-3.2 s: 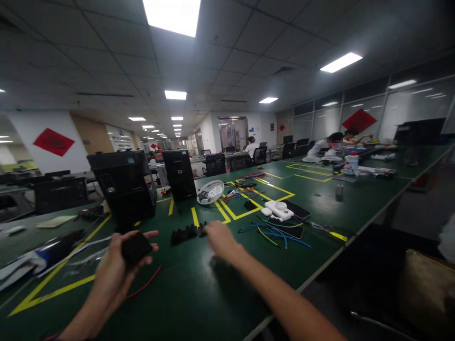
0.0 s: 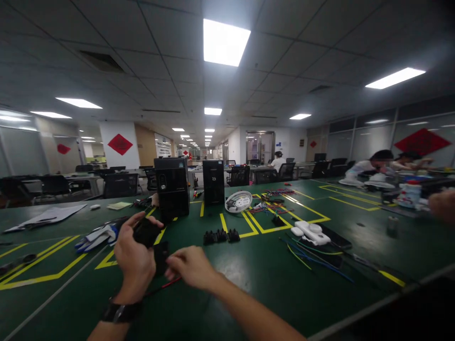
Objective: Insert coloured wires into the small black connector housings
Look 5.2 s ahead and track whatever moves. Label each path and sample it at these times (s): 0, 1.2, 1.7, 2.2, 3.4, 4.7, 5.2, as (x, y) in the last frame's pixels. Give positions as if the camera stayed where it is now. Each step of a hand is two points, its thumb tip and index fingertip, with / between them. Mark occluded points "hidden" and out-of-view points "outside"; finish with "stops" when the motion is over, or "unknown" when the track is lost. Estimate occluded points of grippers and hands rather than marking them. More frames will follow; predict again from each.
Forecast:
black connector housing: (146, 233) (241, 268) (236, 267) (231, 266) (224, 256) (161, 238) (234, 241)
yellow-green wire: (320, 251) (320, 251) (320, 251) (325, 256) (272, 284) (237, 276) (209, 291)
left hand: (134, 222)/(143, 211) (245, 259)/(248, 254) (225, 243)/(229, 242) (222, 249)/(230, 250) (219, 247)/(222, 245) (148, 234)/(157, 220) (222, 229)/(224, 228)
right hand: (175, 260)/(174, 270) (253, 218)/(255, 213) (235, 238)/(235, 228) (280, 231)/(281, 225) (229, 263)/(225, 247) (202, 254)/(199, 250) (235, 250)/(231, 229)

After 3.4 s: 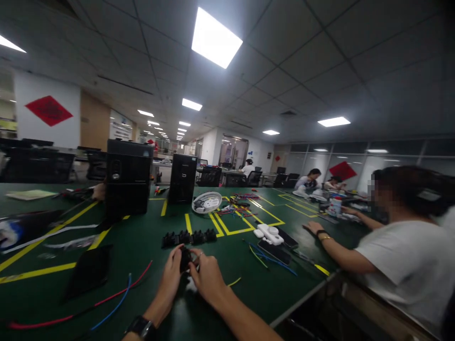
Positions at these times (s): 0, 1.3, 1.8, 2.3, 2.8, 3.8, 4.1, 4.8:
black connector housing: (186, 259) (105, 239) (199, 242) (219, 234) (252, 225) stops
black connector housing: (169, 241) (169, 241) (169, 241) (174, 237) (216, 234) (171, 247) (173, 252) (174, 254)
black connector housing: (183, 238) (183, 238) (184, 238) (185, 239) (226, 231) stops
black connector housing: (198, 237) (198, 237) (198, 238) (199, 238) (235, 230) stops
black connector housing: (210, 235) (210, 235) (210, 236) (210, 236) (245, 228) stops
yellow-green wire: (231, 283) (198, 281) (162, 293) stops
green wire: (257, 256) (257, 256) (257, 256) (254, 252) (252, 248) (187, 250) (187, 252) (183, 256)
left hand: (182, 249)/(185, 246) (87, 232)/(103, 216) (189, 228)/(190, 227) (177, 241)/(178, 232) (218, 239)/(215, 230) (170, 254)/(172, 236) (172, 255)/(176, 238) (172, 254)/(176, 239)
right hand: (191, 266)/(189, 248) (161, 257)/(158, 253) (199, 251)/(198, 229) (222, 237)/(219, 225) (259, 255)/(259, 255) (191, 250)/(185, 257) (189, 255)/(183, 255) (188, 258)/(183, 259)

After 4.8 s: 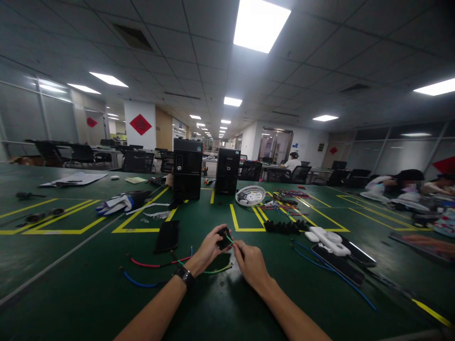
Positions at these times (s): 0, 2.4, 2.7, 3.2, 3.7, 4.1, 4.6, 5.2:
black connector housing: (224, 239) (234, 238) (230, 227) (226, 224) stops
black connector housing: (269, 226) (269, 226) (269, 226) (273, 226) (259, 231) (257, 243) (242, 249) (244, 236)
green wire: (232, 242) (195, 249) stops
left hand: (223, 238)/(225, 225) (232, 226)/(231, 227) (235, 248)/(234, 237) (216, 243)/(227, 235) (247, 237)/(243, 235) (245, 236)/(244, 235) (242, 237)/(240, 233) (242, 228)/(244, 227)
right hand: (237, 245)/(232, 245) (232, 244)/(232, 222) (225, 233)/(226, 216) (274, 229)/(276, 221) (265, 231)/(263, 231) (260, 250)/(261, 239) (261, 245)/(261, 231) (274, 235)/(272, 236)

